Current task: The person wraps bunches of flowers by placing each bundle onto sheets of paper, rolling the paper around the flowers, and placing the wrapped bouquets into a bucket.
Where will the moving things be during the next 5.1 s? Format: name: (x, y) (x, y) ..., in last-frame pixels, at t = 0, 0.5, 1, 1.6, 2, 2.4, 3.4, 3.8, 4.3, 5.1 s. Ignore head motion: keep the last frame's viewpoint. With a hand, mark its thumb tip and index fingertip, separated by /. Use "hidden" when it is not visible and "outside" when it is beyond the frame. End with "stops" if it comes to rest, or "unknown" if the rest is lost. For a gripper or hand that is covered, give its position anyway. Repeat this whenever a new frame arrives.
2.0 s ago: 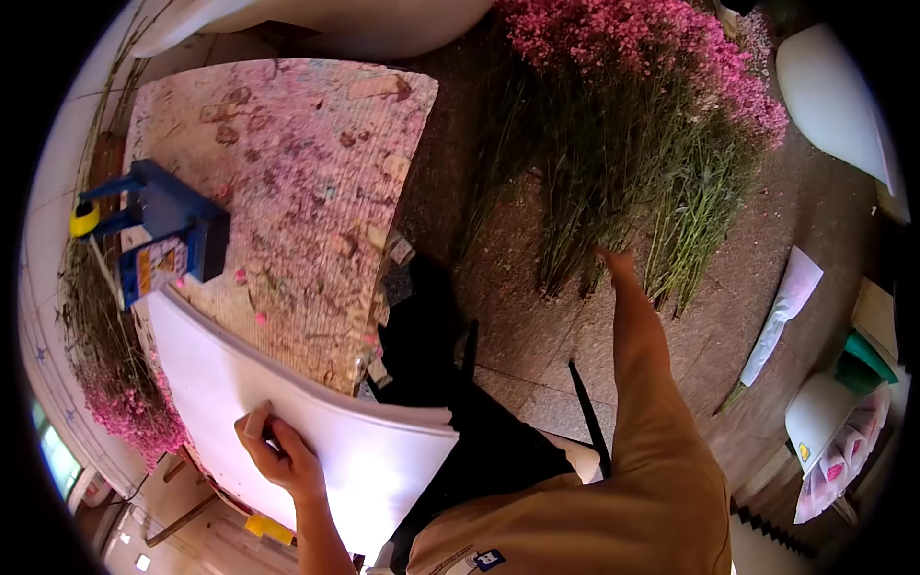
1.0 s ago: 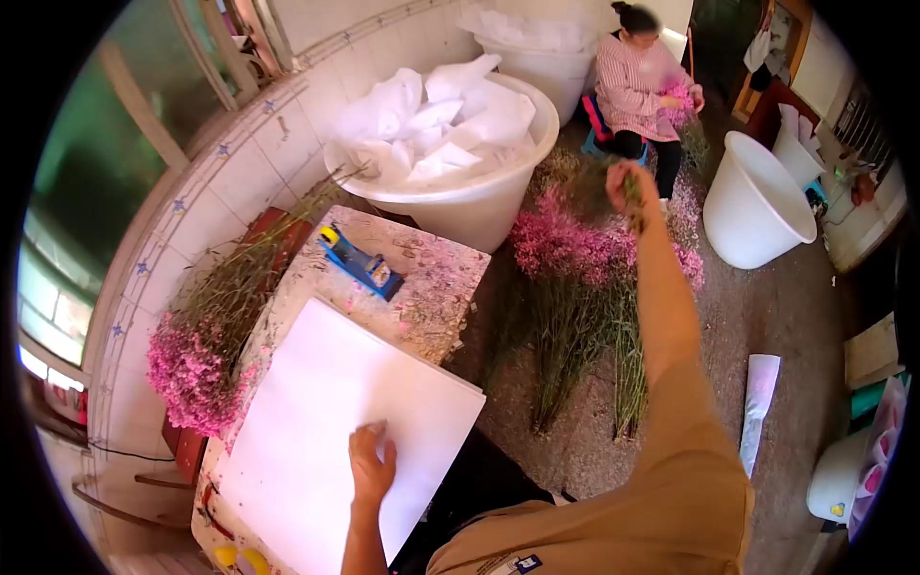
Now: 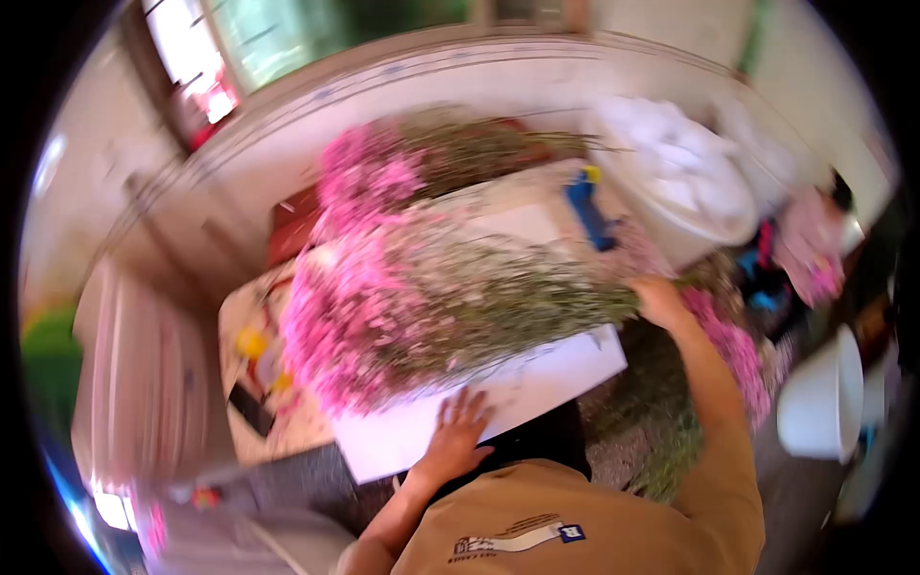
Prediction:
bunch of pink flowers: (438, 305) (466, 352) (463, 357) (458, 351) (468, 386) (474, 375) (456, 365) (460, 363) (432, 376) (411, 378)
white wrapping paper sheet: (482, 381) (482, 381) (482, 381) (482, 381) (482, 381) (482, 381) (482, 381) (395, 373) (401, 367) (384, 377)
left hand: (492, 449)/(494, 408) (476, 452)/(478, 436) (414, 439)/(425, 411) (403, 463)/(408, 439) (418, 429)/(421, 407) (409, 417)/(418, 398) (431, 460)/(429, 452) (429, 464)/(422, 461) (427, 459)/(421, 457) (368, 463)/(358, 440)
right hand: (640, 300)/(628, 285) (525, 322)/(509, 248) (431, 325)/(415, 307) (382, 241)/(408, 247) (371, 400)/(377, 363) (433, 410)/(389, 370) (404, 390)/(374, 362) (405, 391)/(374, 366) (370, 414)/(344, 381) (371, 391)/(349, 368)

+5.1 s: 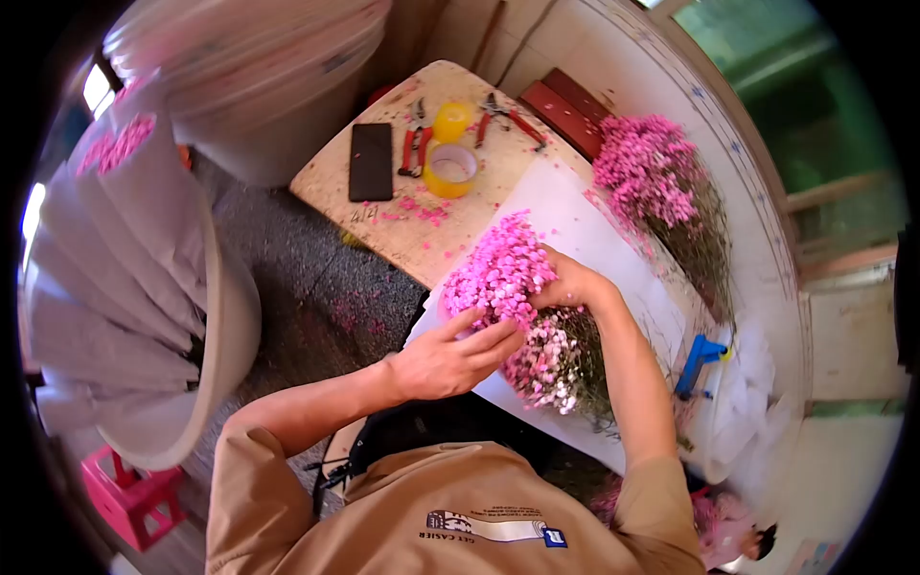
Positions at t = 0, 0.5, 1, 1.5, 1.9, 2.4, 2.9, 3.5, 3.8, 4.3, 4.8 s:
bunch of pink flowers: (532, 319) (589, 375) (630, 346) (622, 340) (616, 335) (607, 342) (623, 334) (624, 334) (635, 346) (617, 363) (585, 348)
white wrapping paper sheet: (561, 316) (596, 331) (598, 351) (603, 318) (591, 334) (587, 334) (600, 328) (597, 321) (607, 330) (602, 356) (577, 346)
left hand: (483, 369)/(507, 345) (513, 341)/(523, 326) (536, 292)/(538, 279) (530, 302)/(602, 269) (528, 311)/(584, 277) (552, 304)/(556, 285) (549, 299)/(584, 263) (558, 267)/(578, 243) (555, 298)/(589, 265) (578, 363)/(611, 311) (579, 374)/(601, 331)
right hand: (527, 304)/(519, 259) (582, 295)/(598, 250) (558, 373)/(588, 311) (596, 348)/(629, 276) (584, 367)/(599, 309) (602, 358)/(586, 324) (607, 353)/(623, 306) (613, 332)/(618, 297) (606, 353)/(625, 317) (597, 391)/(613, 358) (587, 387)/(605, 316)

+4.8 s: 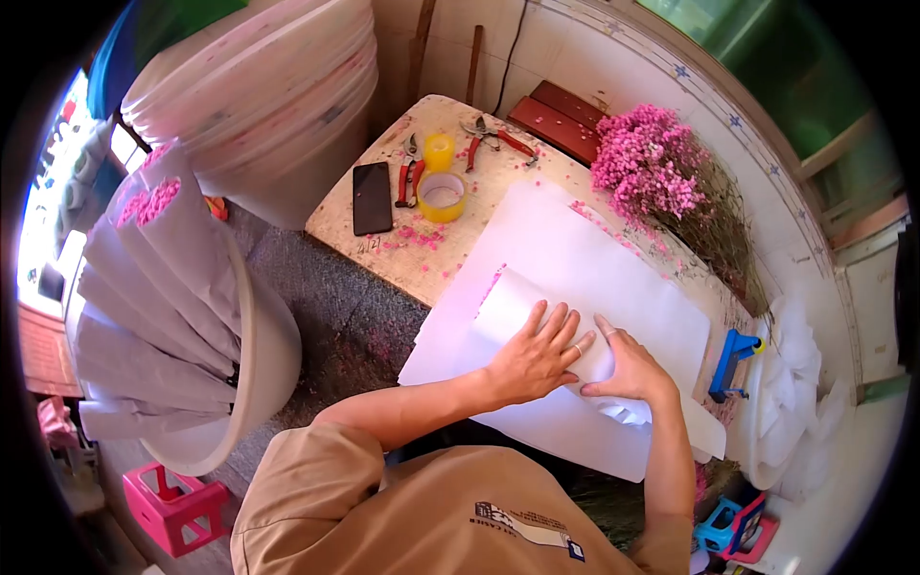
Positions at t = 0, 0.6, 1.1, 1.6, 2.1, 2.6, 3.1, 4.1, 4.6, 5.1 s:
bunch of pink flowers: (582, 352) (546, 331) (548, 338) (563, 331) (569, 339) (563, 340) (583, 350) (643, 386) (652, 388) (651, 389)
white wrapping paper sheet: (582, 352) (560, 342) (563, 350) (574, 340) (583, 347) (573, 347) (590, 357) (636, 380) (649, 386) (648, 386)
left hand: (575, 378)/(592, 332) (580, 374)/(589, 329) (570, 385)/(586, 339) (530, 381)/(551, 368) (538, 368)/(556, 327) (558, 396)/(593, 367) (549, 376)/(589, 328) (575, 394)/(603, 331) (563, 391)/(604, 330) (559, 389)/(604, 331)
right hand: (590, 393)/(605, 318) (593, 390)/(600, 314) (584, 398)/(599, 323) (590, 359)/(600, 334) (588, 361)/(590, 344) (577, 374)/(580, 357) (641, 386)/(665, 349) (657, 394)/(670, 373) (763, 378)/(757, 383) (725, 400)/(722, 404)

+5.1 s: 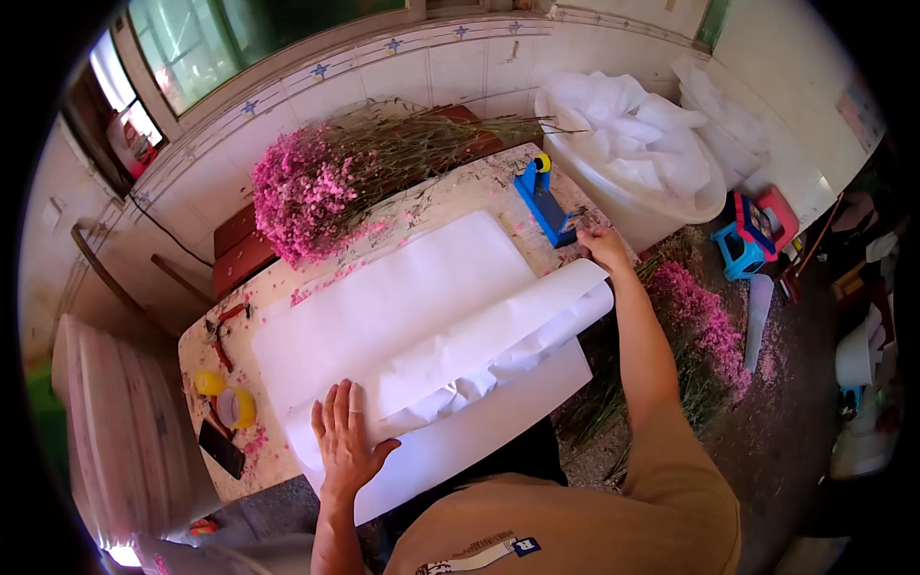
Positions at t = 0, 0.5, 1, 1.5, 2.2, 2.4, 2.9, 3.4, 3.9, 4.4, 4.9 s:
bunch of pink flowers: (463, 352) (414, 388) (430, 375) (450, 360) (425, 378) (407, 389) (412, 391) (460, 364) (485, 344) (475, 328) (449, 329)
white wrapping paper sheet: (457, 355) (410, 389) (424, 377) (445, 363) (421, 380) (404, 391) (410, 392) (449, 369) (456, 359) (439, 341) (418, 338)
left hand: (397, 443)/(356, 388) (392, 443)/(352, 391) (369, 414)/(340, 385) (306, 434)/(282, 427) (294, 438)/(298, 437) (290, 436)/(297, 436) (294, 436)/(301, 434) (420, 404)/(404, 350) (399, 390)/(390, 328) (385, 374)/(382, 334) (390, 352)/(395, 309)
right hand: (576, 234)/(580, 239) (396, 395)/(411, 406) (447, 421)/(464, 405) (566, 191)/(574, 201) (579, 222)/(584, 233) (359, 373)/(373, 381) (349, 445)/(359, 421) (465, 386)/(430, 336) (474, 371)/(432, 308) (434, 338)/(401, 298) (496, 322)/(486, 299)

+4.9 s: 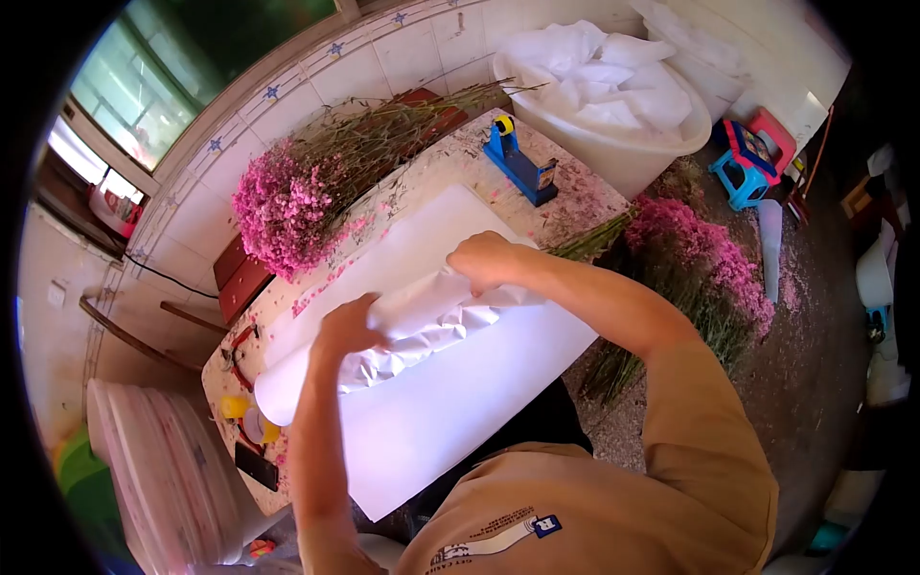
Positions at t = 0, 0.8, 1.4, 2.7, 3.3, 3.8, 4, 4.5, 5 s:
bunch of pink flowers: (438, 309) (438, 340) (437, 299) (475, 267) (498, 240) (475, 265) (476, 275) (490, 306) (479, 329)
white wrapping paper sheet: (410, 323) (408, 356) (399, 322) (455, 274) (470, 247) (450, 276) (450, 287) (444, 320) (437, 342)
left hand: (385, 342)/(384, 300) (507, 336)/(499, 283) (464, 291)/(480, 254) (539, 257)/(538, 248) (554, 238)/(561, 232) (552, 238)/(552, 218) (556, 250)/(555, 218) (551, 301)/(556, 264) (554, 318)/(562, 280)
right hand: (483, 293)/(470, 272) (526, 305)/(515, 283) (505, 271)/(492, 249) (536, 151)/(543, 154) (572, 219)/(570, 223) (546, 189)/(554, 193) (555, 208)/(560, 197) (686, 207)/(668, 206) (687, 211)/(680, 224)

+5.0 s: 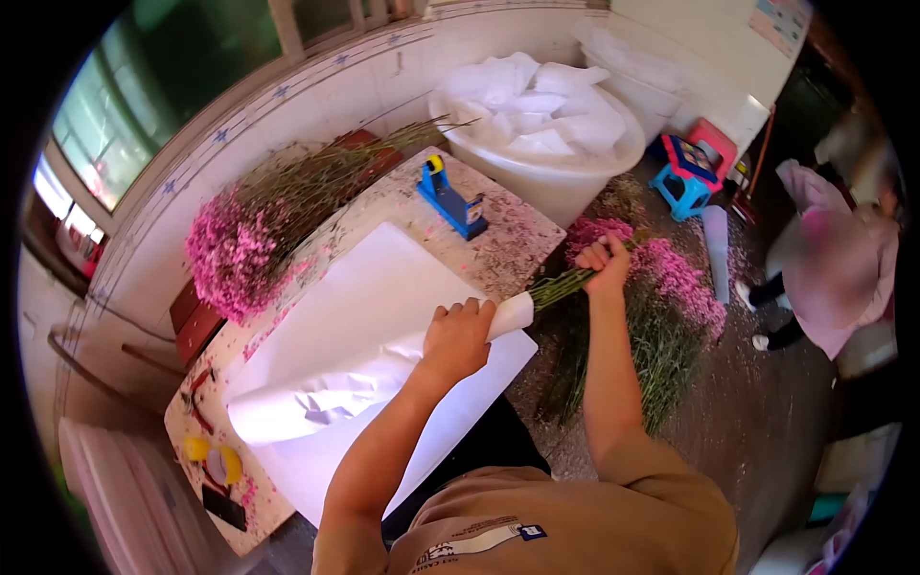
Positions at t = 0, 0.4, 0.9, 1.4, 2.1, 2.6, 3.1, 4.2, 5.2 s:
bunch of pink flowers: (417, 362) (403, 366) (383, 364) (353, 413) (437, 438) (440, 444) (432, 442) (221, 467) hidden
white wrapping paper sheet: (377, 377) (370, 382) (361, 373) (390, 418) (472, 459) (470, 452) (463, 448) (221, 467) hidden
left hand: (486, 346)/(490, 310) (472, 351)/(468, 311) (353, 449)/(342, 434) (401, 464)/(387, 415) (386, 499)/(356, 409) (401, 441)/(393, 437) (395, 443)/(390, 433) (242, 494)/(209, 451) unknown
right hand: (614, 229)/(607, 243) (603, 282)/(602, 280) (376, 396)/(336, 352) (454, 450)/(414, 377) (489, 463)/(485, 389) (483, 462)/(477, 399) (480, 460)/(473, 401) (197, 489)/(172, 411) (345, 413)/(329, 396)

